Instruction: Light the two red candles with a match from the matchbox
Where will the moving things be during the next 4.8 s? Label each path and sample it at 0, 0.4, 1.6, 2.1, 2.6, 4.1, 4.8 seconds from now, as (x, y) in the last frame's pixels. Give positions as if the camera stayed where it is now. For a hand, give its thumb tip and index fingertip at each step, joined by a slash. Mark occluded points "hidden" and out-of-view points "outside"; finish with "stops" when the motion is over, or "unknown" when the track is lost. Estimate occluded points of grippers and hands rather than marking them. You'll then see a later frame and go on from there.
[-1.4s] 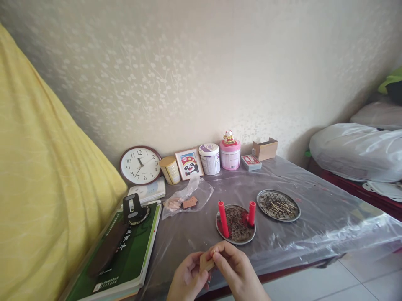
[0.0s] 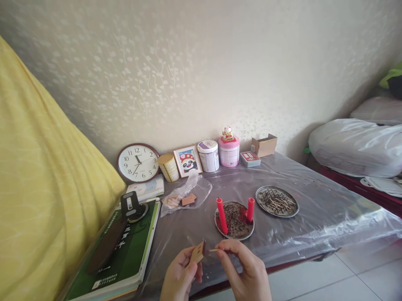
small brown matchbox: (197, 253) (198, 254) (199, 278) (193, 260) hidden (151, 240) (151, 240)
wooden match: (214, 250) (211, 255) (215, 244) (209, 259) (210, 245) (219, 235) (219, 233)
left hand: (194, 259)/(201, 249) (195, 261)/(202, 250) (190, 293)/(200, 259) (190, 272)/(197, 251) unknown
right hand: (220, 252)/(218, 252) (220, 259)/(217, 261) (220, 251)/(215, 252) (219, 263)/(215, 266) (218, 244)/(216, 249) (226, 229)/(225, 239) (226, 229)/(225, 237)

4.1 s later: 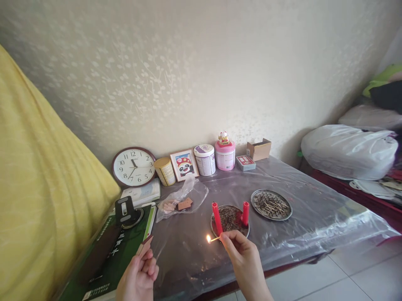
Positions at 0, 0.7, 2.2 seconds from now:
wooden match: (214, 239) (215, 237) (217, 227)
right hand: (222, 233)/(221, 243) (221, 234)/(220, 242) (223, 225)/(219, 227)

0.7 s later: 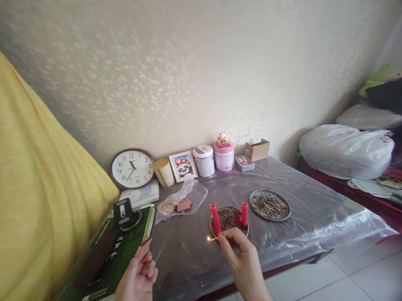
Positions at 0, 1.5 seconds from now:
wooden match: (214, 238) (216, 228)
right hand: (220, 235)/(219, 243) (222, 226)/(218, 228)

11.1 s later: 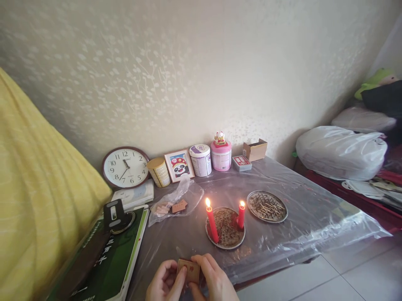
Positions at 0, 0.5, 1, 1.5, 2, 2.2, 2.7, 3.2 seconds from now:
small brown matchbox: (188, 270) (189, 273) (187, 270) (185, 267) (181, 277) (179, 274) stops
right hand: (199, 291)/(189, 263) (201, 290)/(187, 263) (201, 287)/(190, 255) (201, 286)/(193, 256) (196, 297)/(187, 268) (200, 291)/(190, 263) (200, 275)/(192, 275) (204, 270)/(197, 277)

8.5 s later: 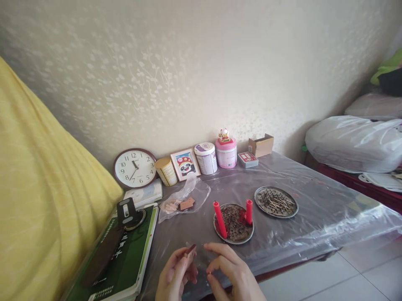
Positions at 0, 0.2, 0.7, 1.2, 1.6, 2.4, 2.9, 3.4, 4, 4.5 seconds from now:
small brown matchbox: (188, 252) (193, 257) (201, 266) (201, 269) (200, 269) (196, 259) (196, 259) (180, 253) (162, 246) (162, 247)
wooden match: (209, 272) (205, 279) (206, 266) hidden hidden (217, 246) (211, 258) (211, 245) (214, 240) (216, 240)
left hand: (186, 255)/(191, 250) (189, 254)/(199, 253) (198, 262)/(204, 259) (195, 261)/(208, 269) (195, 260)/(208, 274) (192, 263)/(200, 258) (191, 265)/(196, 254) unknown
right hand: (215, 275)/(207, 277) (213, 279)/(203, 283) (212, 268)/(207, 271) (210, 269)/(208, 275) (210, 272)/(204, 274) (222, 248)/(220, 252) (220, 262)/(217, 262) (216, 244)/(214, 249) (222, 238)/(221, 247) (223, 235)/(224, 250)

